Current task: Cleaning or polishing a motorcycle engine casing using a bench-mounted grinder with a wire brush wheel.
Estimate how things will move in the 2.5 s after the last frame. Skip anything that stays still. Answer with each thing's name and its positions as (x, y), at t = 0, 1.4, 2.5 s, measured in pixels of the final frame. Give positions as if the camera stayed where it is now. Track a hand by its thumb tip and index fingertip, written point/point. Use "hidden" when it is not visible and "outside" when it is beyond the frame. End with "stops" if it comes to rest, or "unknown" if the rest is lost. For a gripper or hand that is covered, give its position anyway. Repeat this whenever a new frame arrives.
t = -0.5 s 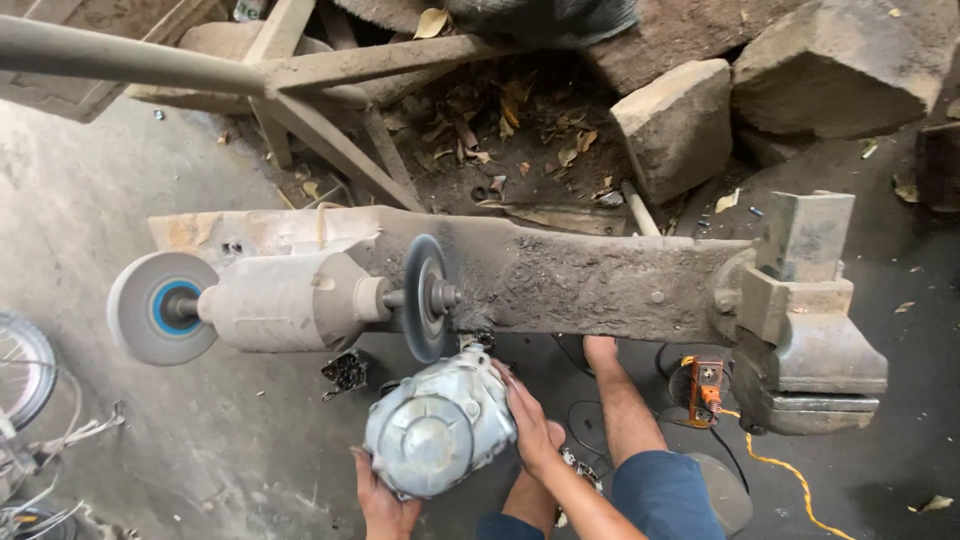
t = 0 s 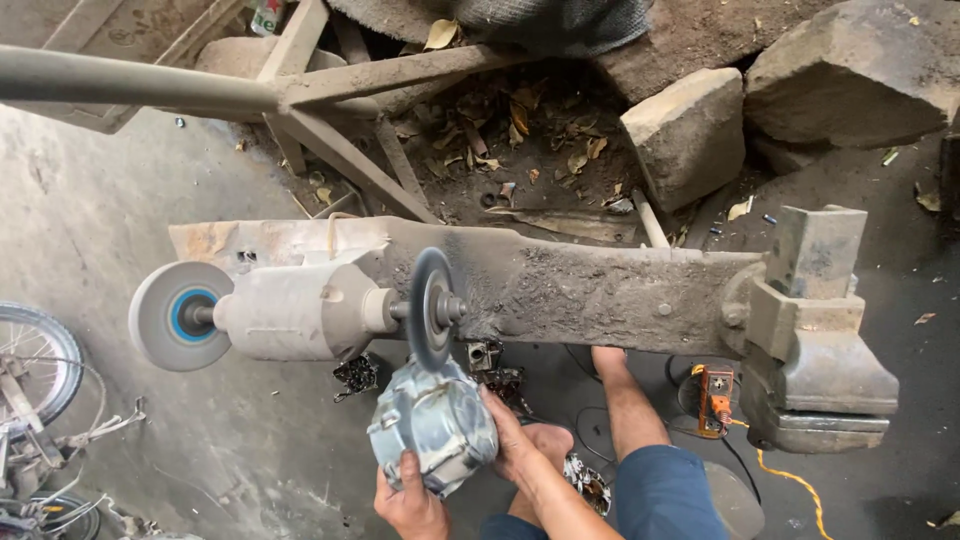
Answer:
left hand: (407, 460)/(404, 450) (371, 483)/(375, 466) (351, 443)/(375, 418)
right hand: (483, 390)/(454, 397) (480, 400)/(463, 390) (483, 421)/(482, 409)

